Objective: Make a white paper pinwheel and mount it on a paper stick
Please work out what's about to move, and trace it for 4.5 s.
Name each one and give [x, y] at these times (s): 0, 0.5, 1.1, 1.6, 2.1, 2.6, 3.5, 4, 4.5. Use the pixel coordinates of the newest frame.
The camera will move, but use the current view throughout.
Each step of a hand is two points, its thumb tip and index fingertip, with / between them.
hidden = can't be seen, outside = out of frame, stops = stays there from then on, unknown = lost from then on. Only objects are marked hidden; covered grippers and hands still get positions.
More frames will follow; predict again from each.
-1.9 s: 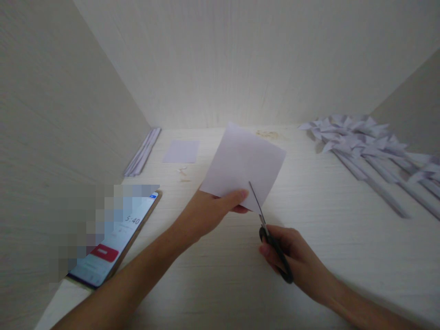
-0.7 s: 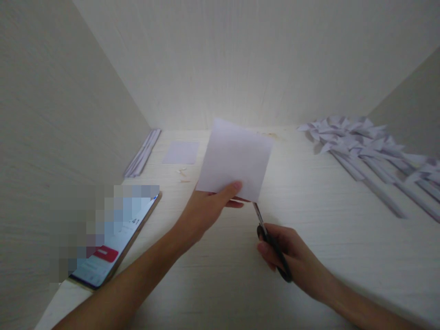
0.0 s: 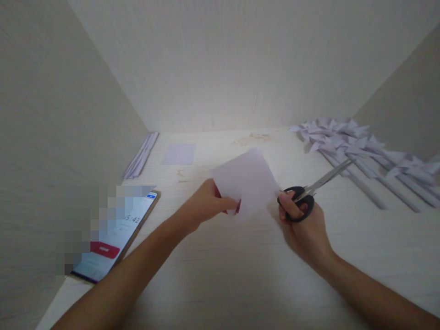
creased white paper square: [246, 182] [263, 181] [255, 178] [224, 148] [228, 153] stops
black-handled scissors: [309, 192] [308, 193] [305, 195] [266, 210] [258, 221] stops
left hand: [241, 205]/[243, 196] [236, 173]/[247, 190] [252, 195]/[250, 197] [228, 167]/[226, 162] [231, 171]/[230, 161] [232, 173]/[233, 167] [233, 173]/[234, 169] stops
right hand: [278, 192]/[285, 202] [272, 200]/[286, 205] [274, 200]/[280, 208] [258, 220]/[261, 237] [247, 233]/[260, 245] stops

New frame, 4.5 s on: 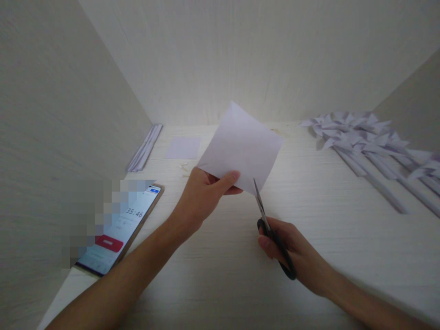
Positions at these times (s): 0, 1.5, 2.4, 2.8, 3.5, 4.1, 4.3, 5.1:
creased white paper square: [241, 149] [241, 149] [238, 151] [240, 151] [247, 157] [252, 163] stops
left hand: [244, 171]/[242, 168] [243, 171]/[242, 167] [242, 171]/[242, 165] [242, 171]/[242, 164] [246, 178]/[249, 176] [249, 184]/[251, 184] stops

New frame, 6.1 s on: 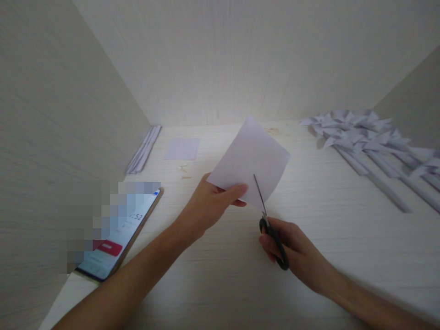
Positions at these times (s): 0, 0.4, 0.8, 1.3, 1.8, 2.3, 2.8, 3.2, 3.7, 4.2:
creased white paper square: [250, 164] [249, 164] [245, 166] [216, 147] [256, 183] [268, 175] [264, 178] [245, 165] [234, 150] [236, 151]
black-handled scissors: [267, 221] [267, 221] [264, 224] [271, 215] [320, 192] [323, 195] [308, 200] [298, 196] [264, 223] [264, 225]
left hand: [249, 187]/[251, 183] [252, 186]/[252, 180] [255, 186]/[242, 176] [232, 167]/[219, 157] [249, 196]/[249, 192] [263, 198]/[257, 203] [264, 201]/[260, 205] [255, 187]/[251, 194] [248, 175]/[242, 163] [250, 177]/[245, 167]
right hand: [256, 235]/[269, 250] [255, 234]/[268, 248] [251, 239]/[269, 250] [257, 232]/[270, 240] [279, 203]/[293, 201] [280, 202]/[296, 202] [269, 211]/[284, 212] [274, 211]/[276, 216] [257, 237]/[264, 252] [255, 240]/[265, 254]

